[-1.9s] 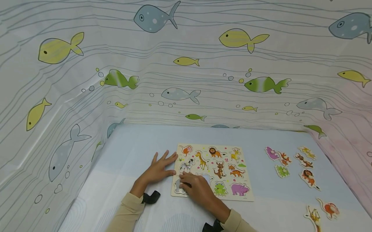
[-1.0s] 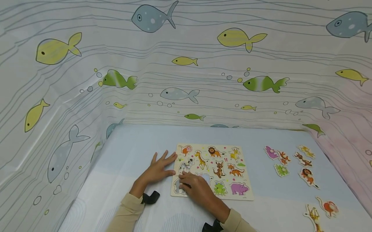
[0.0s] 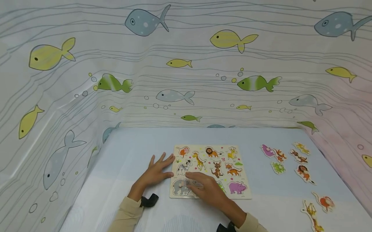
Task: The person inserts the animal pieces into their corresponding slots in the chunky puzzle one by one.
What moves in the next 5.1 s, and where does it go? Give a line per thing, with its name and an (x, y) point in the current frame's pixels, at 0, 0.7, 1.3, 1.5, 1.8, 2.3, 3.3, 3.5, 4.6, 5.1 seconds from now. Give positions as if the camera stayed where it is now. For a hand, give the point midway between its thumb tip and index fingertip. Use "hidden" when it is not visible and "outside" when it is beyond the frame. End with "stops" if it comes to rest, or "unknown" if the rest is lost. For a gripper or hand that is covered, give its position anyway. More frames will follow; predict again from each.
yellow giraffe puzzle piece: (312, 214) (312, 214) (312, 214) (312, 214) (312, 214) (312, 215) (311, 218) (305, 211) (269, 186) (250, 176)
right hand: (183, 182) (242, 184) (285, 193) (301, 204) (307, 209) (308, 219) (306, 207) (302, 207) (267, 189) (247, 179)

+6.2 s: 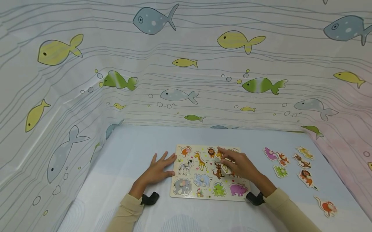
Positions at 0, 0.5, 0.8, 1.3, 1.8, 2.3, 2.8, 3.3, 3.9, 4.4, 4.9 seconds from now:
yellow giraffe puzzle piece: (223, 162) (211, 158) (204, 159) (201, 159) stops
right hand: (218, 163) (204, 155) (198, 154) (195, 154) (195, 153) (193, 155) (193, 156) (193, 156) (192, 155) (212, 148) (249, 144)

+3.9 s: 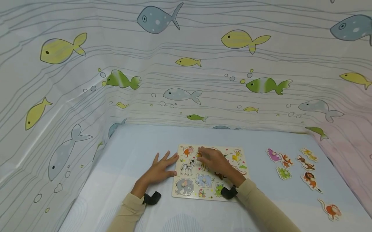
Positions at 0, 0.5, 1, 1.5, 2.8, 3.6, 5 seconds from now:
purple hippo puzzle piece: (273, 155) (273, 155) (273, 155) (273, 155) (274, 153) (273, 153) (258, 174)
right hand: (195, 156) (215, 148) (252, 144) (271, 147) (270, 153) (270, 151) (256, 176)

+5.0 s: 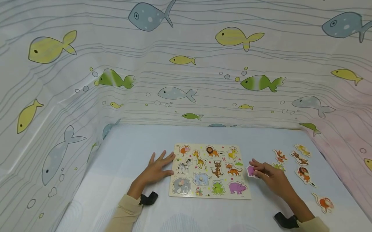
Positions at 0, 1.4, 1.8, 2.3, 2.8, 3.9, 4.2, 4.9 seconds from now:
purple hippo puzzle piece: (253, 171) (236, 187) stops
right hand: (251, 173) (232, 187) (232, 189) (232, 189) (232, 189) (268, 165) (283, 164) (281, 165)

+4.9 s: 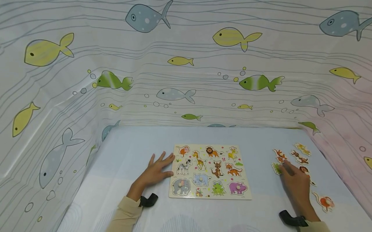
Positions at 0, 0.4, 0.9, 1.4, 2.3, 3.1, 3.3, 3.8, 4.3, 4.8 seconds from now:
green frog puzzle piece: (277, 168) (277, 168) (277, 168) (268, 169) (247, 176) (230, 181) (226, 183) (221, 186) (218, 188) (217, 189)
right hand: (281, 164) (278, 166) (279, 165) (267, 166) (245, 174) (227, 180) (224, 181) (218, 183) (214, 185) (212, 187)

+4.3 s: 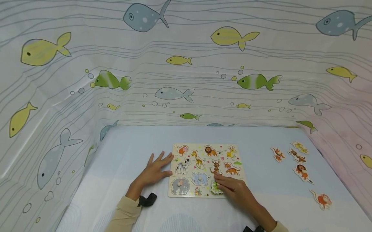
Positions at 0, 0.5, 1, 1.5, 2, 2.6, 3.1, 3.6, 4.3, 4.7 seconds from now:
right hand: (213, 184) (211, 186) (211, 186) (211, 186) (211, 186) (210, 186) (226, 176) (264, 156) (277, 148) (276, 151)

